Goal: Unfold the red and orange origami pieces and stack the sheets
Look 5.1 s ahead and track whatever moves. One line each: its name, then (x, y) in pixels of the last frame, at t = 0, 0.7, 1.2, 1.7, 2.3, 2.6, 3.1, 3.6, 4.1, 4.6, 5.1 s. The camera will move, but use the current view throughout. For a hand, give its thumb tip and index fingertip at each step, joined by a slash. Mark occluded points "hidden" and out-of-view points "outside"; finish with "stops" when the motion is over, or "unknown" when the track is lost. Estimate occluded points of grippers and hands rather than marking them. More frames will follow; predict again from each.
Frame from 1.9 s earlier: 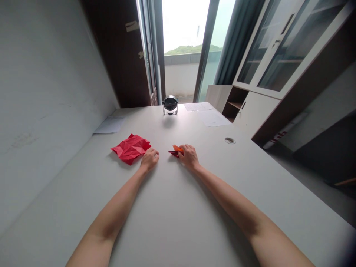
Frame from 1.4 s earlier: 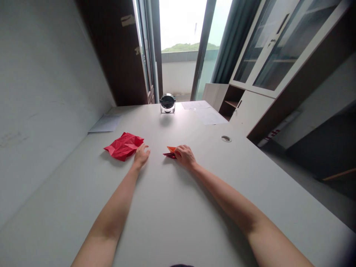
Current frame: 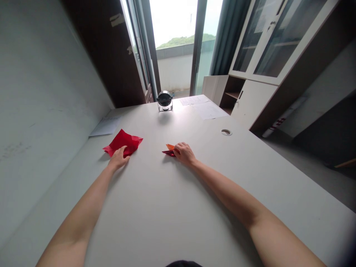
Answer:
creased red paper sheet: (123, 143) (123, 150) (118, 158) (115, 160) stops
red origami piece: (169, 154) (170, 153) (168, 156) (167, 158) (162, 161) (162, 161) (162, 160) (159, 161) (158, 164) (158, 163) (160, 160)
orange origami piece: (171, 148) (172, 147) (170, 147) (168, 147) (156, 151) (156, 152) (157, 151) (156, 151) (155, 154) stops
left hand: (128, 156)/(127, 147) (126, 163)/(126, 165) (137, 165)/(135, 156) (137, 159)/(133, 153) (159, 164)/(160, 159) (159, 166)/(162, 162) (158, 165)/(158, 164) (154, 158)/(155, 160) (155, 158)/(155, 161) (150, 156)/(152, 161) (163, 164)/(160, 153)
right hand: (175, 151)/(175, 152) (174, 150)/(174, 152) (175, 153)/(172, 152) (173, 155)/(171, 153) (167, 161)/(164, 157) (168, 160)/(165, 156) (170, 158)/(170, 158) (167, 162)/(164, 161) (164, 167)/(164, 167) (168, 165)/(163, 165) (167, 164)/(165, 164)

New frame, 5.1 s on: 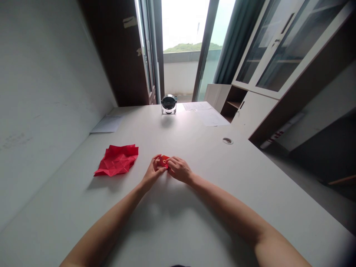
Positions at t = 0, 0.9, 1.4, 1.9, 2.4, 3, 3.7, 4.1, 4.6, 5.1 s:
red origami piece: (162, 163) (162, 162) (161, 160) (162, 161) (162, 162) (165, 165) (164, 158) (163, 156) (163, 157) (159, 156)
left hand: (165, 168)/(162, 156) (163, 165)/(159, 156) (163, 166)/(159, 154) (164, 166)/(159, 154) (166, 170)/(162, 155) (161, 163)/(163, 159) (153, 159)/(158, 158) (161, 164)/(163, 160) (161, 163)/(167, 164) (157, 161)/(161, 163)
right hand: (168, 168)/(166, 167) (167, 168)/(166, 167) (167, 168)/(165, 168) (167, 171)/(163, 167) (167, 169)/(165, 169) (168, 167)/(167, 169) (172, 162)/(171, 163) (173, 161)/(173, 163) (174, 161)/(173, 162) (167, 168)/(167, 166)

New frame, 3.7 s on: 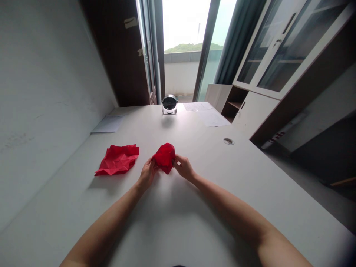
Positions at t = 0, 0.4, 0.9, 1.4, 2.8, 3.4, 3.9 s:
left hand: (154, 159)/(159, 158) (161, 164)/(164, 160) (162, 163)/(167, 164) (158, 161)/(162, 163) (158, 160)/(162, 163) (161, 162)/(165, 166) (161, 162)/(166, 165)
right hand: (173, 162)/(171, 163) (174, 162)/(174, 163) (175, 161)/(174, 162) (168, 168)/(168, 166) (168, 165)/(168, 166) (172, 158)/(175, 157) (171, 161)/(172, 163)

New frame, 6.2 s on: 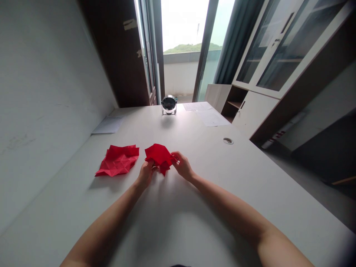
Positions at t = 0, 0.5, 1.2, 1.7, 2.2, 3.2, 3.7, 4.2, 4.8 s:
red origami piece: (160, 158) (165, 157) (166, 158) (169, 154) (165, 157) (164, 157) (162, 160) (121, 156) (118, 159)
right hand: (171, 159)/(171, 157) (178, 154)/(178, 151) (179, 154)/(178, 150) (182, 152)/(182, 149) (179, 153)/(179, 151) (181, 151)/(180, 151) (178, 152)/(178, 152) (172, 161)/(171, 161) (169, 173)/(168, 173)

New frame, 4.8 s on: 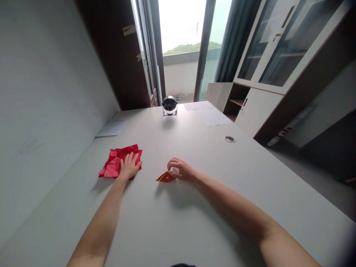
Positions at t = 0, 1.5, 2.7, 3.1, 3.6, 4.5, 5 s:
orange origami piece: (166, 177) (163, 167) (162, 169) (164, 172) stops
left hand: (140, 161)/(138, 155) (162, 171)/(163, 169) (155, 161)/(156, 165) (157, 163)/(157, 165) (169, 182)/(171, 168) (166, 178)/(167, 172) (163, 172)/(165, 171)
right hand: (171, 173)/(170, 173) (174, 165)/(175, 167) stops

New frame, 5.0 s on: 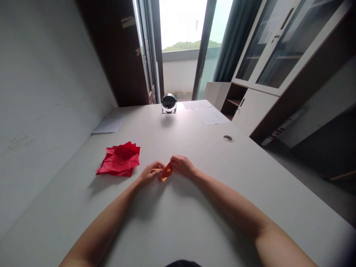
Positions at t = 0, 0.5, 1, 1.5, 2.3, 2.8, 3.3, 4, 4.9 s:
right hand: (173, 164)/(172, 164) (173, 164)/(172, 164) (173, 164)/(172, 164) (172, 164)/(172, 165) (172, 164)/(171, 165) (172, 164)/(171, 165) (173, 163)/(173, 165) (174, 160)/(173, 162) (174, 159)/(174, 156)

